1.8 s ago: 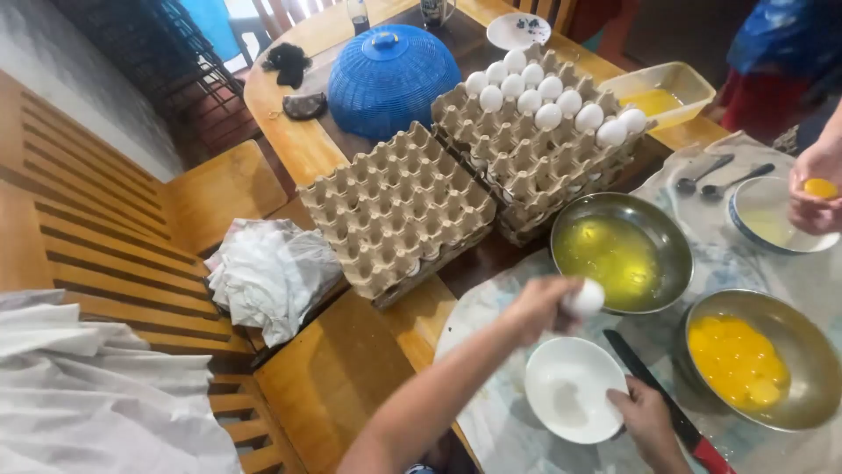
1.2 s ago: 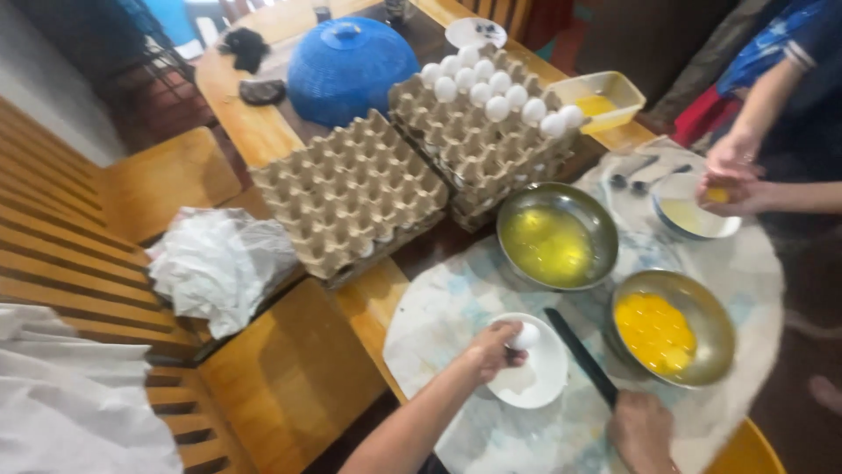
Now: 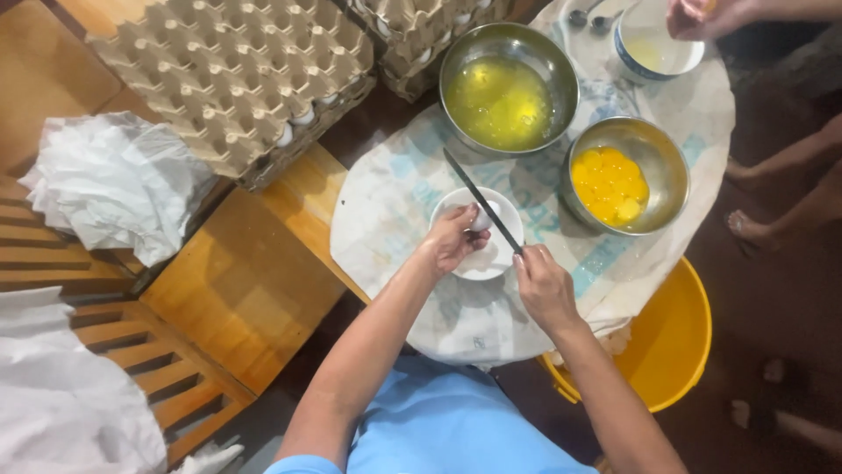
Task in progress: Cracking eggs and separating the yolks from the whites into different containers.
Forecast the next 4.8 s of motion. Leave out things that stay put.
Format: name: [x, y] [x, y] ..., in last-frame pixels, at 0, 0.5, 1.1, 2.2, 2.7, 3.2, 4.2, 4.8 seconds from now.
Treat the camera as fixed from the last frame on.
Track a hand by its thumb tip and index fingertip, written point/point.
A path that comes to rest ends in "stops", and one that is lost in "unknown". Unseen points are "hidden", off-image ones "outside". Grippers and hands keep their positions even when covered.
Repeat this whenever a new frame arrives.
black knife with red handle: [500, 226] [508, 221] [536, 233] [546, 243] stops
white eggshell piece: hidden hidden hidden hidden hidden hidden [490, 219] [528, 199]
right hand: [516, 255]/[518, 260] [521, 256]/[522, 257] [519, 243]/[537, 226] [487, 226]/[484, 211] [486, 227]/[489, 214] [482, 228]/[483, 215] [482, 227]/[481, 214] [518, 214]/[521, 178]

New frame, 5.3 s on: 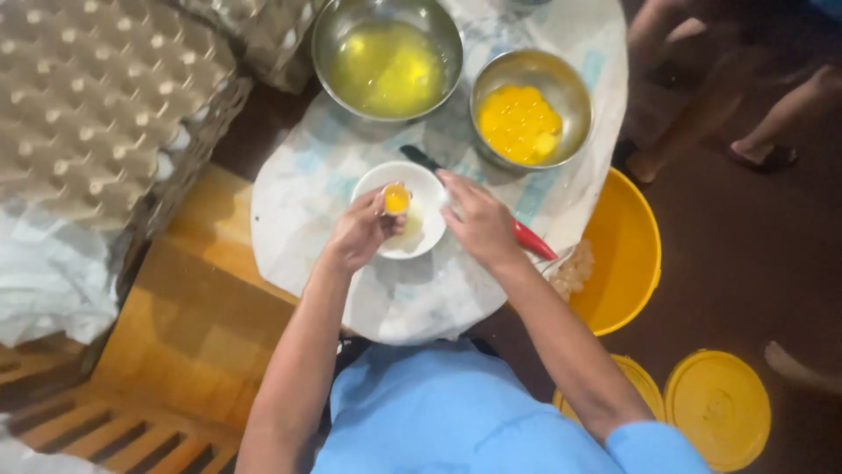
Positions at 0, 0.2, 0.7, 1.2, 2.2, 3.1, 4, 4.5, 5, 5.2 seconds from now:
white egg: [395, 200] [396, 201] [400, 195] [396, 193] [390, 191] [371, 184] [404, 182] [424, 181] [655, 265] hidden
white eggshell piece: [450, 204] [591, 180] hidden hidden hidden hidden hidden hidden hidden hidden
egg yolk: [396, 200] [397, 201] [400, 196] [400, 199] [401, 199] [414, 198] [418, 197] [415, 195] stops
left hand: [387, 194]/[398, 186] [386, 198]/[401, 188] [387, 188]/[401, 180] [399, 187]/[397, 178] [385, 182]/[388, 174] [390, 176]/[382, 157] [378, 228]/[388, 212] [451, 177]/[438, 159] [465, 163]/[475, 149] [390, 146]/[392, 136]
right hand: [443, 210]/[441, 178] [592, 189]/[609, 158] [464, 190]/[441, 162] [412, 208]/[393, 185] [414, 212]/[394, 187] [426, 211]/[397, 184] [430, 212]/[403, 186] [410, 222]/[407, 191] [446, 199]/[439, 173] [409, 211]/[398, 188]

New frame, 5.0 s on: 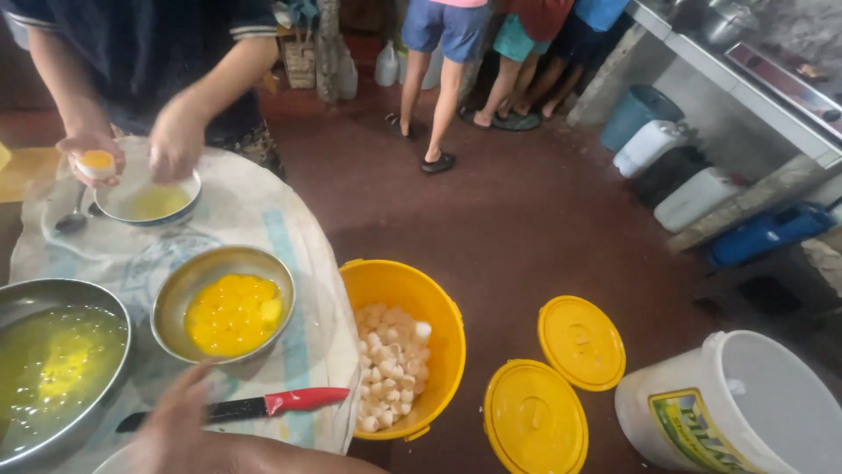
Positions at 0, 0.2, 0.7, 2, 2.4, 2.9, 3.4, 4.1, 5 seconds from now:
egg yolk: [181, 449] [182, 447] [173, 452] outside [160, 472] outside outside outside outside
left hand: [203, 390]/[211, 364] [105, 440]/[108, 421] [141, 452]/[166, 437] outside/[146, 461] [121, 472]/[141, 457] [147, 459]/[167, 448] outside/[140, 458] [126, 470]/[157, 457] outside
right hand: [228, 418]/[203, 399] [190, 469]/[163, 454] [203, 447]/[155, 444] [194, 467]/[143, 464] [183, 468]/outside [153, 450]/outside [189, 470]/[138, 469] [153, 448]/[92, 468] [96, 434]/[88, 453]

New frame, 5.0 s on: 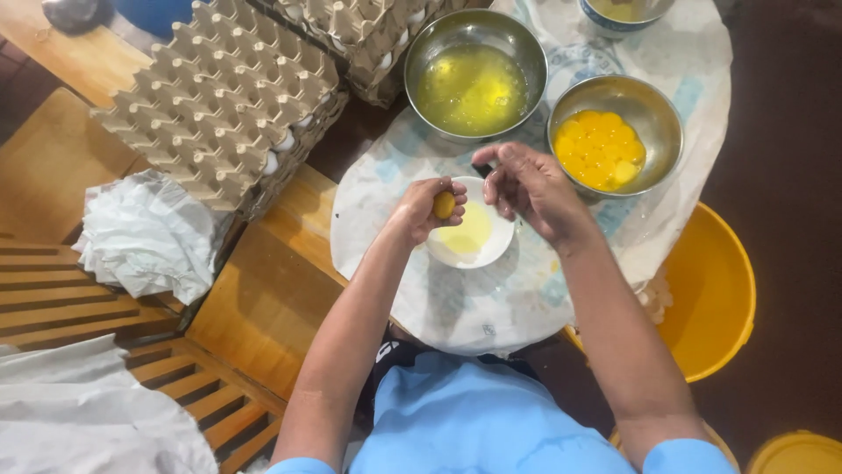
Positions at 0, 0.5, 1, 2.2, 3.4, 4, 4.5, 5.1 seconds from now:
black knife with red handle: [483, 170] [483, 170] [483, 170] [483, 170] [483, 170] [483, 170] [534, 209] [544, 199]
white egg: hidden outside hidden hidden hidden hidden hidden [365, 33]
egg yolk: [445, 204] [477, 218] [467, 214] [499, 218] hidden hidden hidden hidden
left hand: [448, 178]/[459, 188] [475, 189]/[477, 190] [471, 186]/[479, 192] [451, 206]/[454, 203] [448, 147]/[459, 147] outside outside [373, 81]/[371, 88]
right hand: [495, 152]/[479, 160] [482, 186]/[467, 197] [461, 180]/[462, 194] [510, 178]/[483, 198] [476, 206]/[470, 191] [480, 234]/[469, 230] [581, 259]/[572, 254] [570, 237]/[576, 238]

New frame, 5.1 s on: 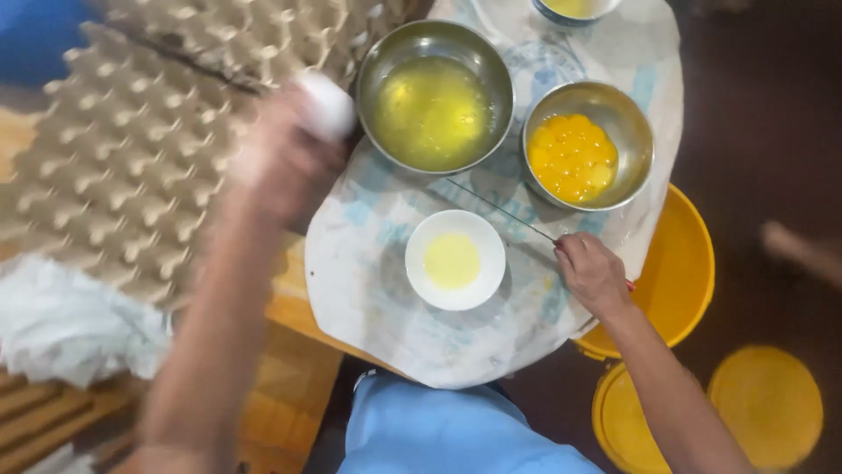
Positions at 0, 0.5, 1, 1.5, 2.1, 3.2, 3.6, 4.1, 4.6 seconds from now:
black knife with red handle: [537, 232] [502, 277] [503, 272] [528, 236] [541, 252] stops
white egg: [324, 105] [466, 229] [460, 234] [467, 242] [470, 253] [458, 247] [453, 247] [453, 255] [463, 256]
left hand: [332, 138]/[328, 140] [456, 232]/[458, 228] [446, 229]/[453, 227] [469, 245]/[467, 231] [467, 246]/[466, 230] [444, 248]/[452, 231] [443, 247]/[449, 230] [440, 256]/[454, 239] [451, 251]/[456, 233]
right hand: [557, 251]/[563, 249] [519, 278]/[524, 271] [519, 276]/[522, 269] [539, 247]/[551, 229] [472, 271]/[464, 248] [481, 248]/[477, 219] [475, 251]/[479, 223] [665, 230]/[688, 201] [483, 259]/[461, 229]

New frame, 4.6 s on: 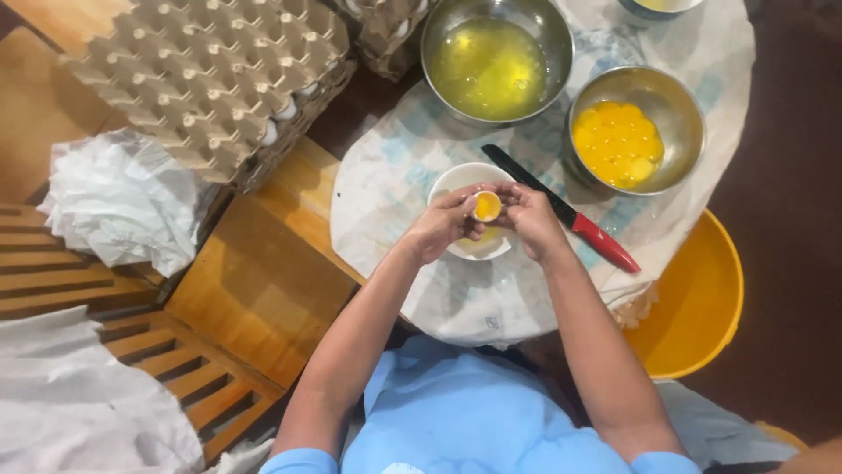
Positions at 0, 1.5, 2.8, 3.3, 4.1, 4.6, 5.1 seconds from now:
left hand: [475, 196]/[484, 185] [448, 222]/[456, 197] [469, 179]/[479, 181] [470, 175]/[489, 188] [466, 168]/[468, 171] [468, 178]/[483, 183] [498, 183]/[501, 188]
right hand: [504, 219]/[490, 185] [503, 221]/[483, 192] [500, 212]/[478, 184] [529, 172]/[484, 147] [495, 221]/[474, 198] [508, 191]/[469, 176] [488, 217]/[476, 189]

